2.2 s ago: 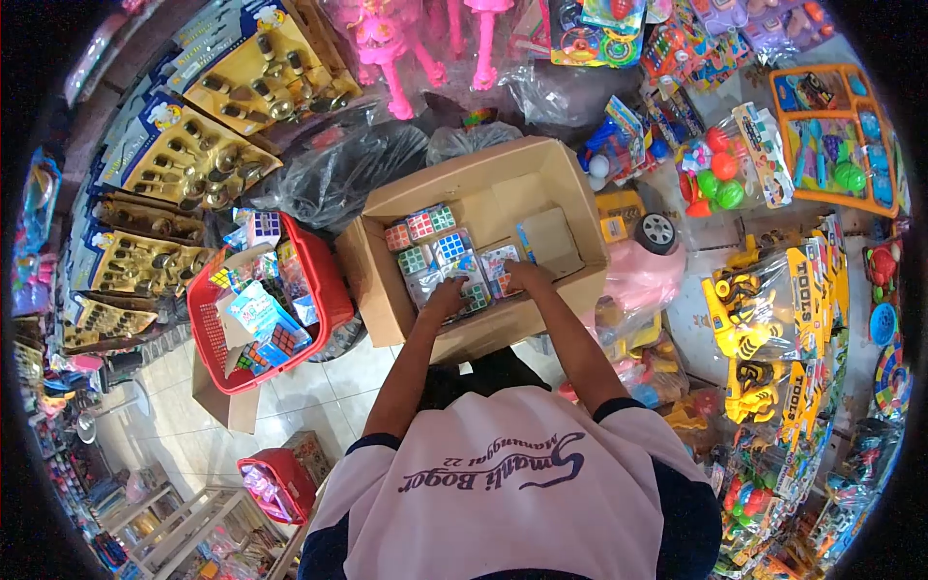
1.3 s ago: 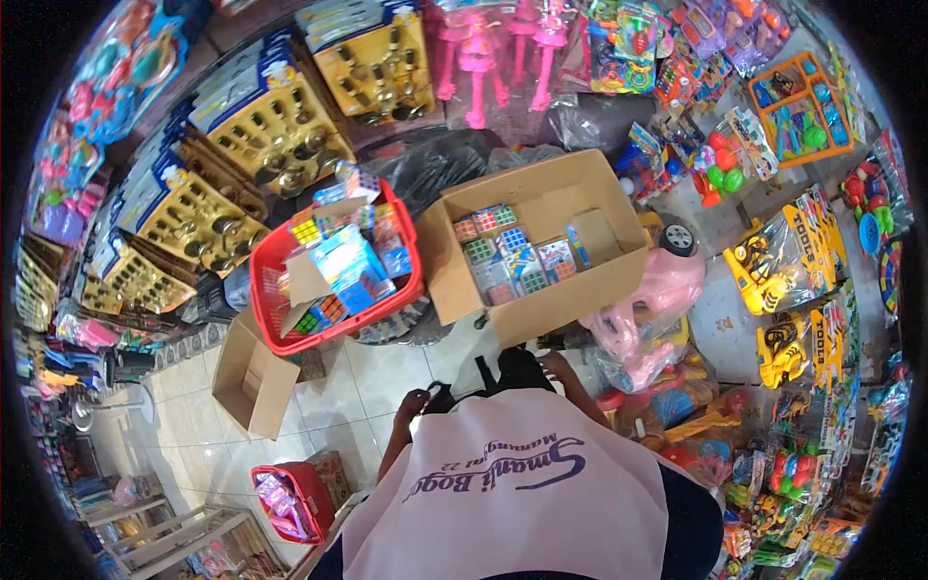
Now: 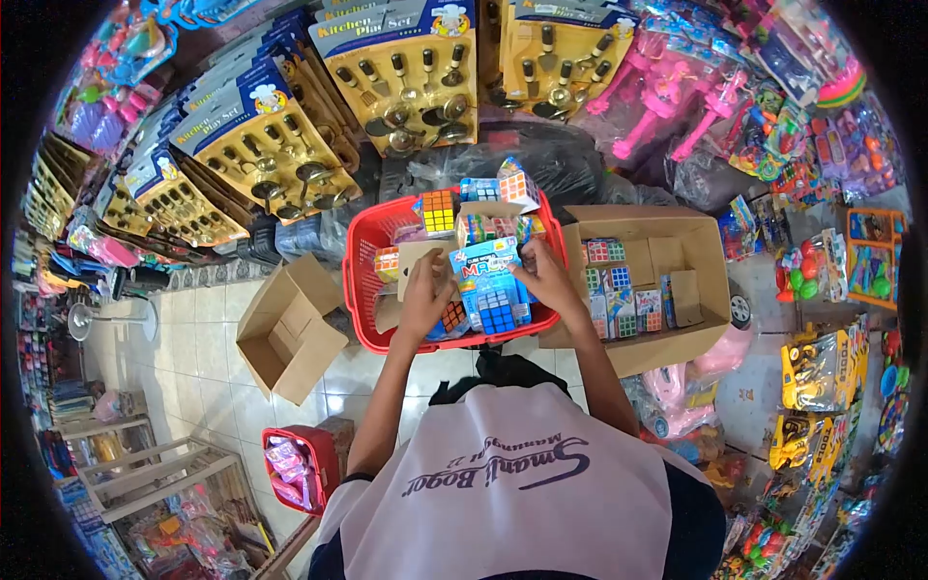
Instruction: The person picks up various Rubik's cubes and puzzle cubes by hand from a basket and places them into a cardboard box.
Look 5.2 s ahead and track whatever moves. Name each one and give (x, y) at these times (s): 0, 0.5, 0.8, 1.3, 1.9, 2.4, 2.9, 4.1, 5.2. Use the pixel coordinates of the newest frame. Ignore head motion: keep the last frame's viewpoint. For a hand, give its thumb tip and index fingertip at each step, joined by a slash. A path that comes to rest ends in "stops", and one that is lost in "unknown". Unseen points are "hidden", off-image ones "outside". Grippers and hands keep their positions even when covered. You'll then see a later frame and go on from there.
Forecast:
blue carded Magic cube pack: (490, 286) (487, 282) (438, 271) (360, 262) (343, 260) (412, 283) (523, 296) (607, 275) (620, 267)
blue carded Magic cube pack: hidden hidden hidden (407, 322) (407, 322) (454, 274) (568, 324) (688, 301) (645, 261)
left hand: (453, 274)/(442, 258) (458, 268)/(457, 265) (412, 260)/(428, 257) (333, 259)/(344, 252) (313, 261)/(328, 251) (386, 262)/(406, 263) (511, 269)/(521, 277) (607, 265)/(618, 281) (621, 254)/(621, 259)
right hand: (514, 266)/(527, 255) (506, 261)/(507, 256) (454, 254)/(456, 246) (449, 301)/(435, 280) (455, 281)/(449, 262) (478, 284)/(479, 269) (572, 320)/(572, 309) (670, 321)/(692, 295) (626, 259)/(650, 252)

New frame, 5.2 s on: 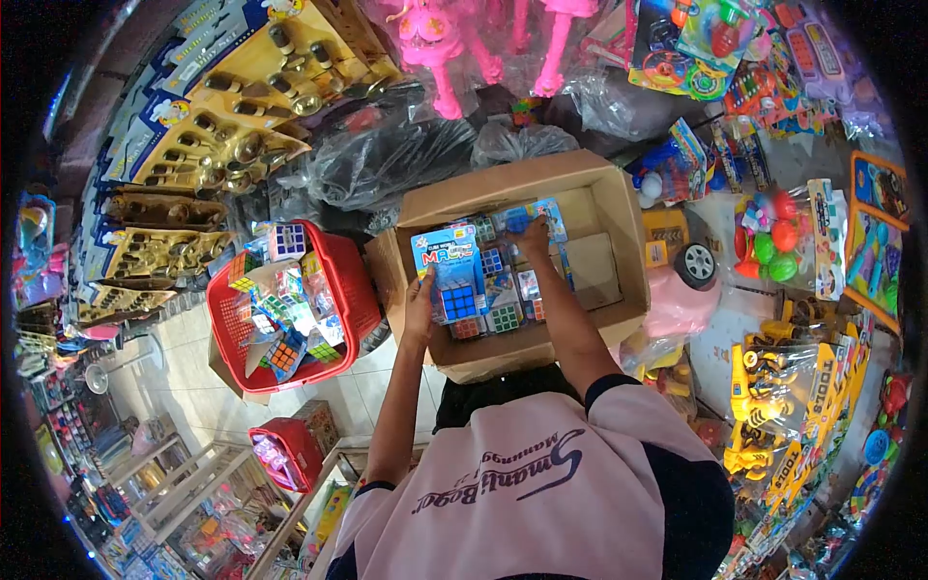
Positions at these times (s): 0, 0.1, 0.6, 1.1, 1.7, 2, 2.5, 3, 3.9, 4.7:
blue carded Magic cube pack: (450, 273) (449, 271) (462, 268) (510, 256) (524, 226) (526, 221) (529, 217) (524, 224) stops
left hand: (430, 268)/(440, 268) (428, 267)/(439, 267) (442, 264)/(451, 262) (495, 249)/(500, 237) (498, 228)/(493, 211) (503, 238)/(504, 220) (512, 255)/(516, 236) (456, 376)/(465, 379) (370, 414)/(373, 407) (284, 366)/(280, 349)
right hand: (504, 234)/(542, 215) (501, 234)/(533, 216) (513, 237)/(530, 218) (537, 249)/(520, 260) (550, 227)/(563, 207) (545, 230)/(562, 208) (547, 230)/(564, 213) (564, 363)/(560, 370) (402, 409)/(408, 397) (342, 346)/(317, 322)

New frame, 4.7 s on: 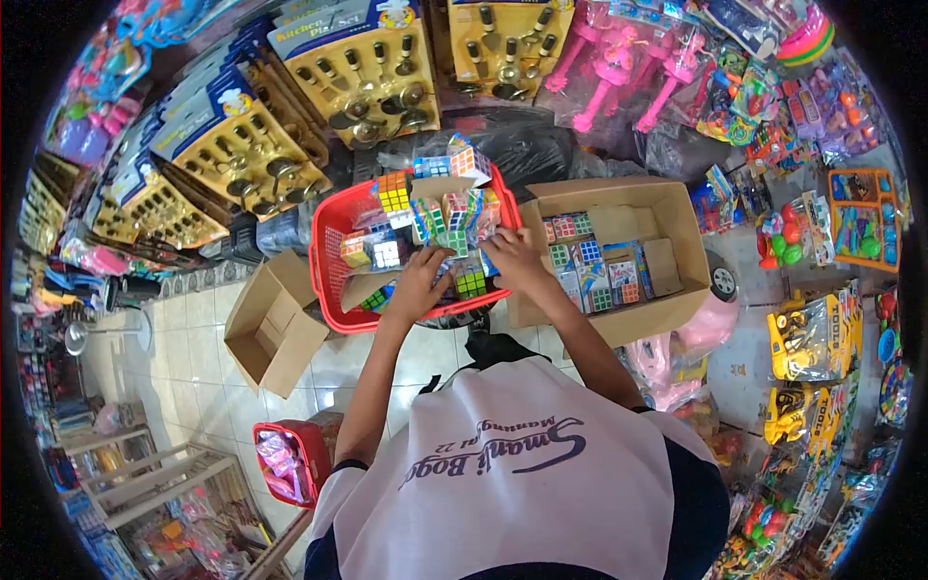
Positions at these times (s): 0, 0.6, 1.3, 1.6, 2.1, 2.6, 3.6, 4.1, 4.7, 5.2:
large yellow, blue and orange cube: (490, 261) (483, 226) (384, 244) (377, 240) (398, 265) (372, 266) (544, 299) (651, 323) (664, 284) (651, 233)
small bagged cube with green face: hidden (452, 203) (443, 207) (448, 207) (416, 223) (372, 238) (544, 257) (646, 291) (650, 257) (637, 214)
small bagged cube with green face: hidden (427, 223) (427, 223) (427, 223) (416, 232) (404, 243) (594, 277) (697, 324) (718, 276) (683, 216)
left hand: (452, 273)/(453, 254) (451, 266)/(453, 238) (392, 257)/(380, 231) (384, 253)/(374, 225) (387, 288)/(401, 240) (365, 288)/(370, 248) (532, 324)/(550, 278) (645, 340)/(649, 304) (659, 302)/(664, 268) (649, 253)/(652, 221)
right hand: (498, 277)/(484, 246) (479, 243)/(487, 211) (451, 218)/(468, 197) (446, 216)/(463, 196) (432, 236)/(442, 219) (405, 243)/(407, 219) (600, 285)/(612, 257) (687, 330)/(697, 319) (705, 287)/(713, 272) (676, 227)/(678, 227)

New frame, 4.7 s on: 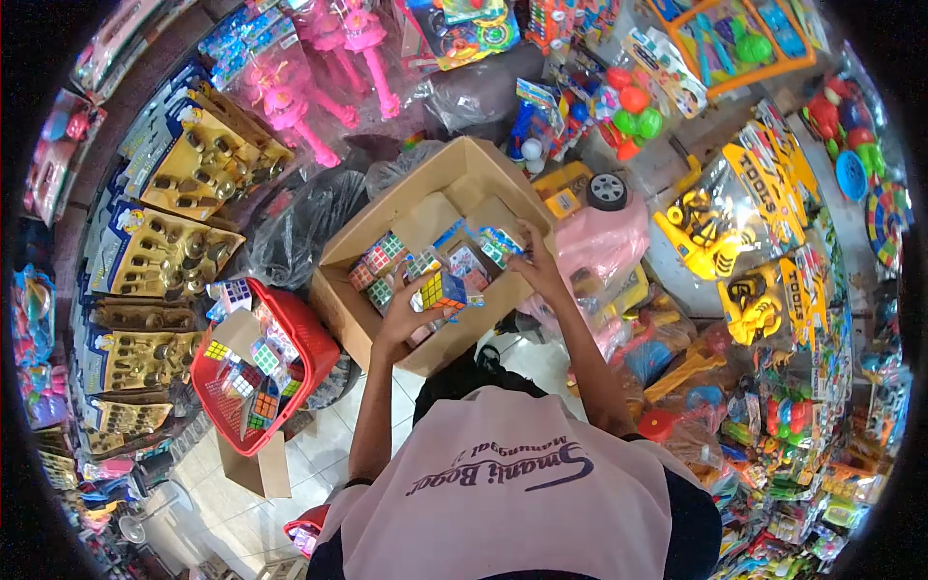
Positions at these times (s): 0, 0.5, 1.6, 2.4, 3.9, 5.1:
large yellow, blue and orange cube: (442, 291) (418, 240) (413, 216) (462, 214) (427, 198) (433, 193)
small bagged cube with green face: (422, 267) (408, 225) (405, 203) (469, 190) (456, 188) (456, 188)
small bagged cube with green face: (497, 246) (466, 194) (458, 196) (467, 178) stops
left hand: (446, 314)/(435, 273) (422, 261)/(413, 221) (418, 231)/(412, 197) (460, 225)/(463, 194) (428, 209)/(424, 184) (436, 203)/(428, 174)
right hand: (508, 257)/(518, 228) (470, 193)/(480, 187) (460, 193)/(470, 186) (459, 197)/(468, 174) (477, 198)/(474, 186) (473, 189)/(472, 182)

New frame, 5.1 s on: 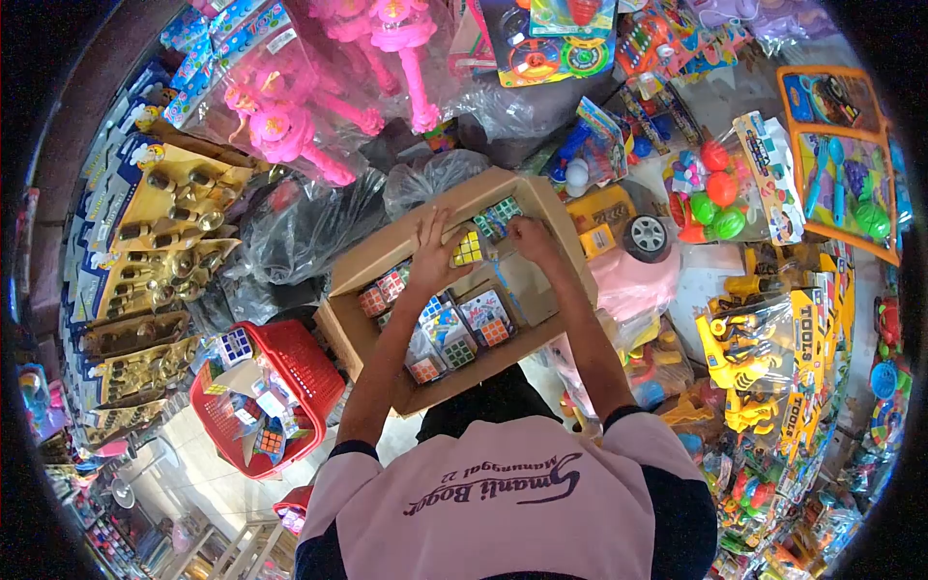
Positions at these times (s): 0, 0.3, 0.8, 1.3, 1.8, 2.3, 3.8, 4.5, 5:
large yellow, blue and orange cube: (468, 248) (502, 243) (508, 234) (517, 228) stops
left hand: (470, 264)/(465, 228) (500, 264)/(497, 227) (497, 251)/(502, 225) (487, 252)/(498, 235) (488, 250)/(498, 234) (467, 289)/(475, 272) (299, 503)/(299, 494) (206, 419)/(192, 408) (215, 409)/(200, 394)
right hand: (512, 235)/(511, 224) (509, 254)/(515, 233) (515, 236)/(519, 224) (512, 235)/(518, 222) (502, 253)/(504, 248) (522, 293)/(522, 289) (328, 493)/(332, 490) (240, 365)/(207, 348) (213, 381)/(209, 354)

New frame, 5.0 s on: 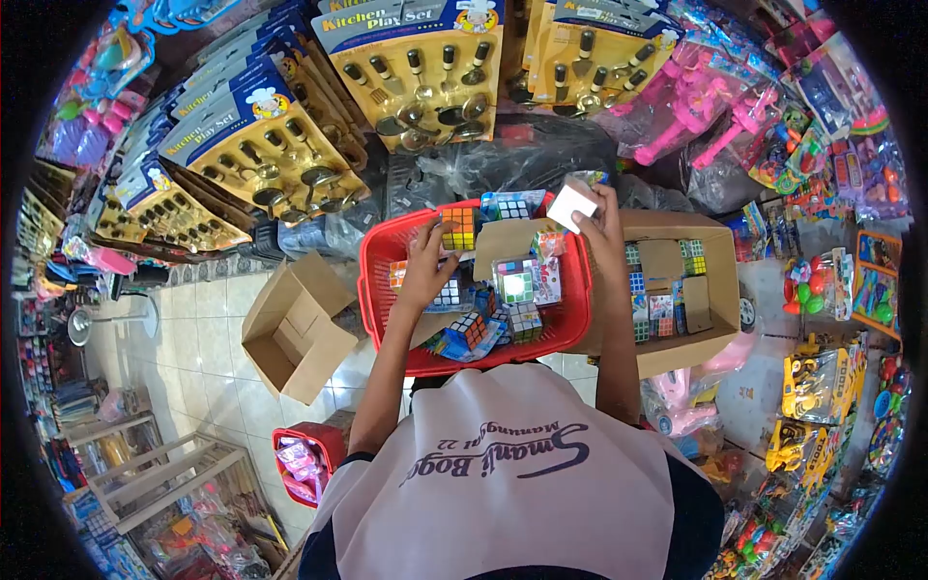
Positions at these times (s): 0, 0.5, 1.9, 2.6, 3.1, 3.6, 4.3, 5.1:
bagged white cube with orange face: (573, 206) (494, 255) (475, 308) (593, 363) (686, 389) (704, 343) (696, 265) (690, 266)
brown cardboard piece: (506, 244) hidden (493, 255) (607, 323) (647, 386) (688, 318) (655, 283) (641, 287)
left hand: (457, 254)/(452, 225) (458, 272)/(453, 232) (471, 338)/(481, 293) (589, 395)/(603, 348) (674, 403)/(691, 377) (705, 353)/(707, 326) (669, 265)/(663, 251) (658, 271)/(651, 253)
right hand: (575, 213)/(588, 188) (498, 261)/(509, 232) (529, 272)/(530, 262) (664, 358)/(687, 347) (684, 408)/(711, 386) (712, 352)/(720, 337) (695, 269)/(702, 255) (690, 280)/(693, 269)

